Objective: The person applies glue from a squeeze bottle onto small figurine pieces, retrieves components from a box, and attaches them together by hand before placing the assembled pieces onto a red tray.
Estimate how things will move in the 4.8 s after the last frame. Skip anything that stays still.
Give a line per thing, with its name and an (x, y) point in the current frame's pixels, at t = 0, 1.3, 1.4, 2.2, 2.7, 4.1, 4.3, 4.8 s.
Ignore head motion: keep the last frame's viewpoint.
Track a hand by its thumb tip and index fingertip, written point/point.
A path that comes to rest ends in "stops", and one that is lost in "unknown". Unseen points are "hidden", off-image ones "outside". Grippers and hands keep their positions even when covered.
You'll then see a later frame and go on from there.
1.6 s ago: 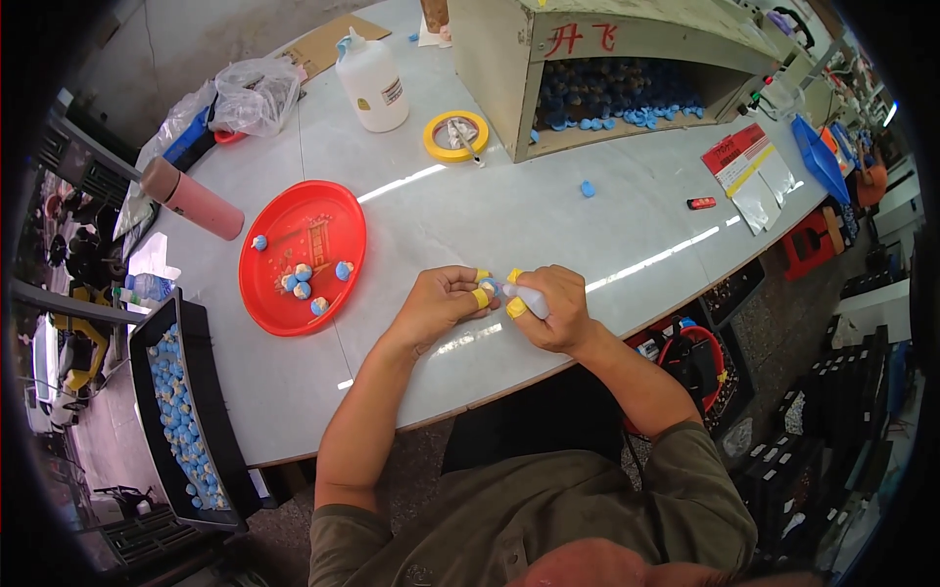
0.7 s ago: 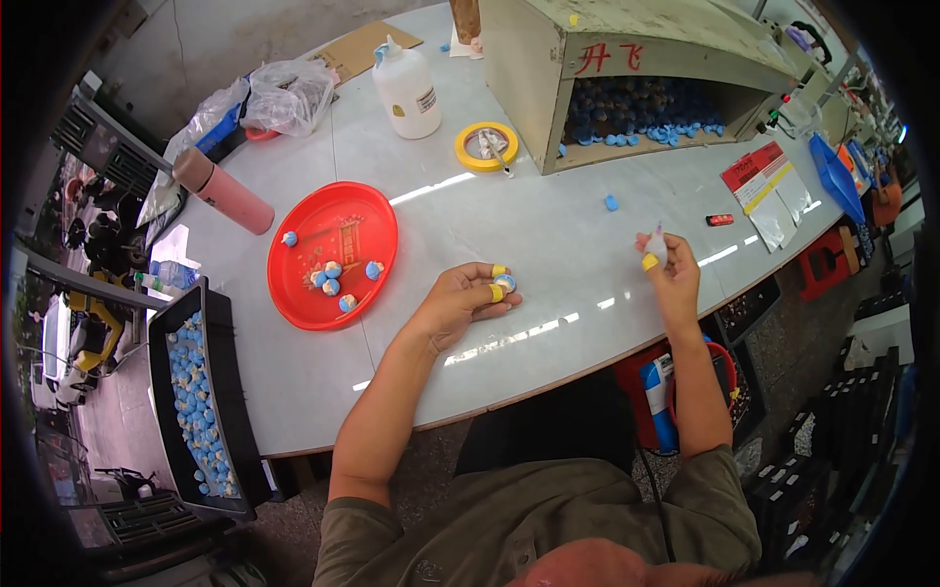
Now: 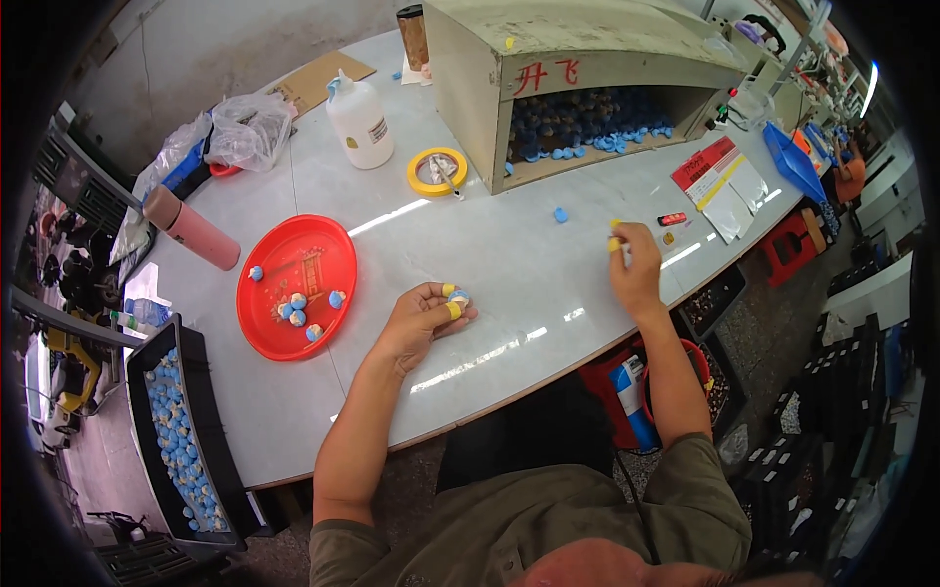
blue and cream figurine head: (458, 299) (449, 276) (449, 276) (454, 279) (456, 279) (452, 290) stops
small blue figurine cap piece: (560, 214) (458, 271) (458, 271) (458, 274) (459, 275) hidden hidden hidden
left hand: (459, 304)/(458, 290) (436, 275)/(440, 271) (437, 275)/(441, 271) (447, 278)/(449, 271) (449, 278)/(449, 272) (443, 279)/(449, 281) stops
right hand: (620, 242)/(621, 227) (465, 271)/(457, 252) (465, 271)/(457, 251) (467, 276)/(456, 249) (469, 279)/(457, 253) (453, 272)/(464, 283) stops

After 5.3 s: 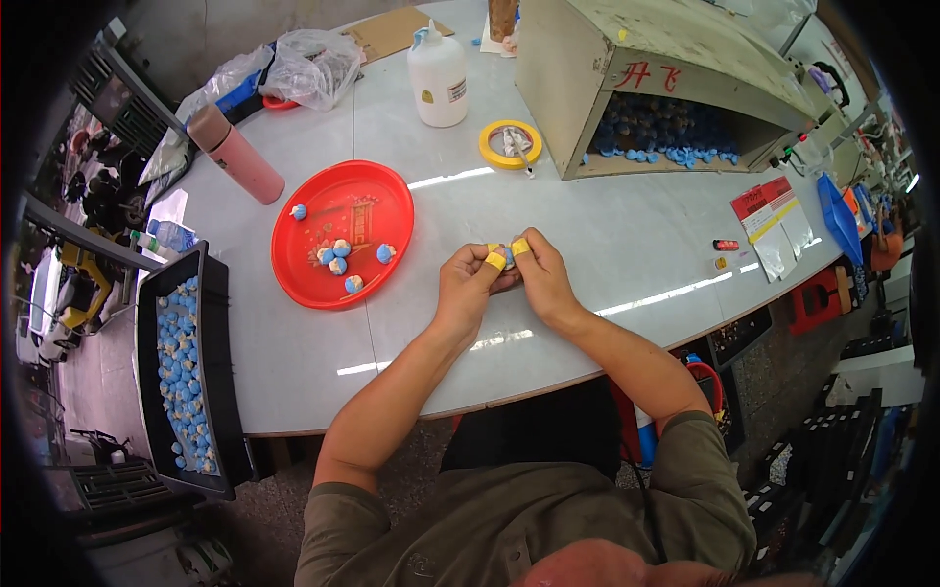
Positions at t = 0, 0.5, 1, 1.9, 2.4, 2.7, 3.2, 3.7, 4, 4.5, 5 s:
blue and cream figurine head: (507, 260) (503, 250) (503, 261) (503, 262) (504, 261) (504, 261) (504, 261) (502, 258) (505, 259) (496, 251) (432, 240)
left hand: (501, 250)/(504, 250) (493, 243)/(498, 239) (498, 260)/(502, 254) (500, 262)/(504, 256) (499, 258)/(501, 254) (498, 258)/(501, 255) (498, 261)/(502, 257) (494, 257)/(501, 255) (498, 259)/(503, 255) (492, 248)/(498, 249) (354, 220)/(380, 199)
right hand: (517, 244)/(517, 255) (515, 246)/(510, 242) (515, 262)/(515, 257) (517, 262)/(516, 256) (515, 257)/(512, 253) (514, 257)/(512, 254) (516, 261)/(512, 255) (516, 257)/(508, 252) (516, 259)/(511, 256) (513, 253)/(505, 242) (588, 195)/(586, 183)

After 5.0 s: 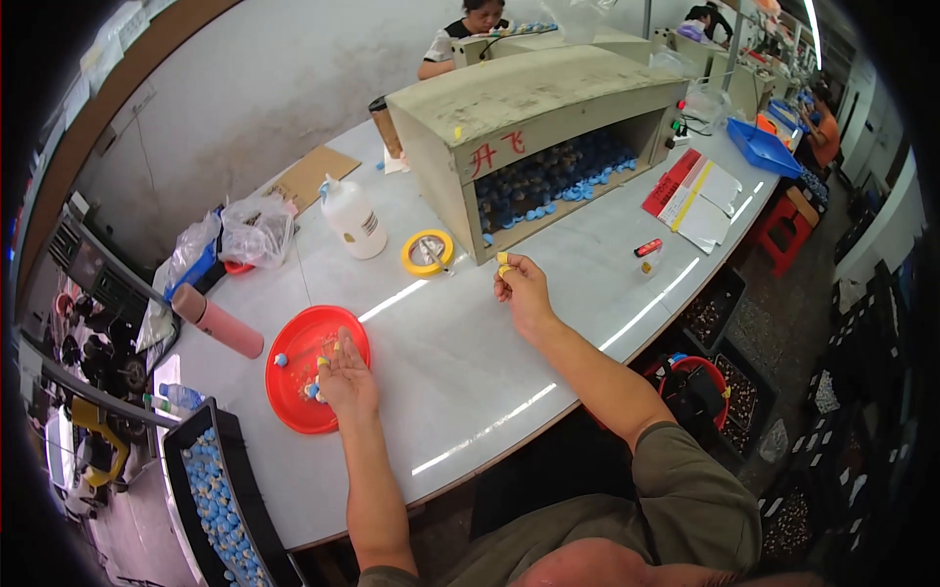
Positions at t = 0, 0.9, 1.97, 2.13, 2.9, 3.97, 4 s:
small translucent glue squeeze bottle: (649, 264) (649, 264) (649, 264) (649, 264) (528, 290) (492, 351) (492, 351)
blue and cream figurine head: (383, 358) (298, 370) stops
blue and cream figurine head: hidden hidden (431, 347) (445, 352) (451, 361) (465, 365) (465, 365)
left hand: (321, 358)/(336, 336) (386, 349)/(397, 339) (434, 350)/(432, 341) (446, 351)/(446, 343) (451, 364)/(453, 353) (463, 366)/(468, 358) (463, 366)/(469, 358)
right hand: (501, 270)/(497, 259) (529, 203)/(526, 186) (547, 333)/(554, 310) (643, 308)/(661, 294) (523, 299)/(530, 281) (486, 351)/(481, 341) (486, 351)/(481, 342)

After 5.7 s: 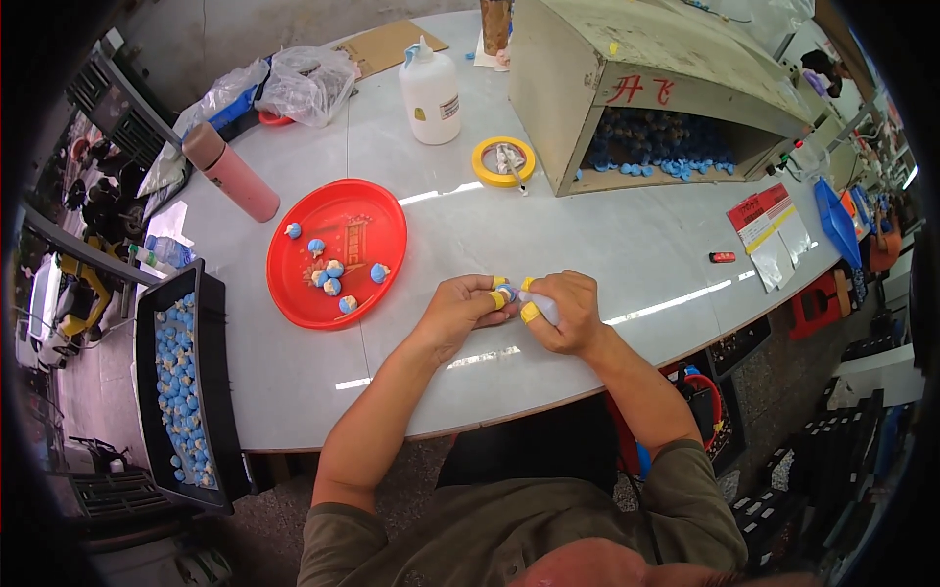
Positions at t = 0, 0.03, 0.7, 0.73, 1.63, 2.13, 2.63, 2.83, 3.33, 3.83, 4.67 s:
small translucent glue squeeze bottle: (542, 307) (542, 307) (545, 308) (545, 308) (543, 301) (609, 266) (735, 275) (736, 279) (728, 276) stops
blue and cream figurine head: (507, 293) (507, 293) (505, 291) (505, 291) (507, 295) (501, 289) (500, 285) (501, 285) (497, 288) (489, 276) (496, 274)
small blue figurine cap piece: hidden hidden hidden hidden hidden hidden hidden hidden hidden (588, 197) (557, 267)
right hand: (531, 304)/(535, 291) (531, 304)/(535, 291) (532, 306)/(537, 294) (531, 306)/(536, 293) (534, 301)/(538, 287) (602, 279)/(610, 255) (725, 272)/(733, 273) (735, 279)/(749, 281) (622, 182)/(617, 170) (598, 192)/(597, 183) (574, 275)/(566, 263)

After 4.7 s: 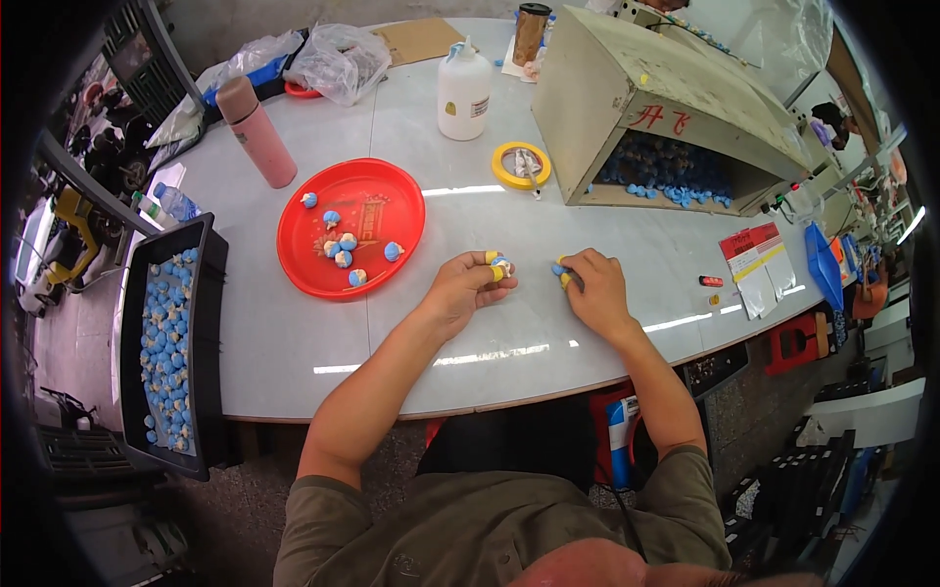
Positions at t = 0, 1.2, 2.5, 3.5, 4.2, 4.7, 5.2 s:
blue and cream figurine head: (502, 267) (505, 265) (511, 270) (486, 261) (483, 271) stops
small blue figurine cap piece: (558, 269) (512, 263) (515, 268) hidden hidden hidden hidden
left hand: (502, 265)/(503, 259) (501, 266)/(498, 259) (506, 270)/(509, 264) (474, 252)/(484, 261) (479, 255)/(482, 263) stops
right hand: (573, 278)/(568, 265) (521, 270)/(511, 253) (532, 276)/(520, 257) (490, 271)/(501, 264) (490, 258)/(495, 272) (494, 259)/(497, 274) (498, 259)/(495, 271)

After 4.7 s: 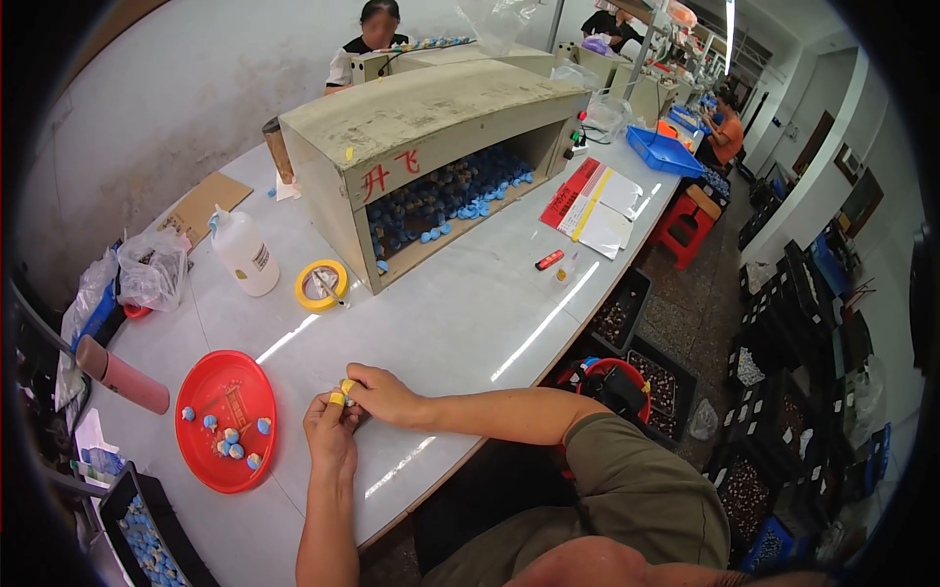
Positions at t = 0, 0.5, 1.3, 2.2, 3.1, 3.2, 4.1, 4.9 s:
blue and cream figurine head: (347, 399) (348, 399) (343, 379) (359, 390) stops
small blue figurine cap piece: hidden hidden (343, 375) (359, 388) stops
left hand: (335, 389)/(343, 393) (337, 389)/(344, 392) (334, 379)/(335, 376) (359, 394)/(356, 385) stops
right hand: (346, 384)/(357, 393) (349, 381)/(356, 391) (353, 373)/(348, 369) (375, 386)/(366, 383) (367, 381)/(358, 377) (370, 383)/(361, 379) (376, 383)/(363, 379) (379, 384)/(368, 380)

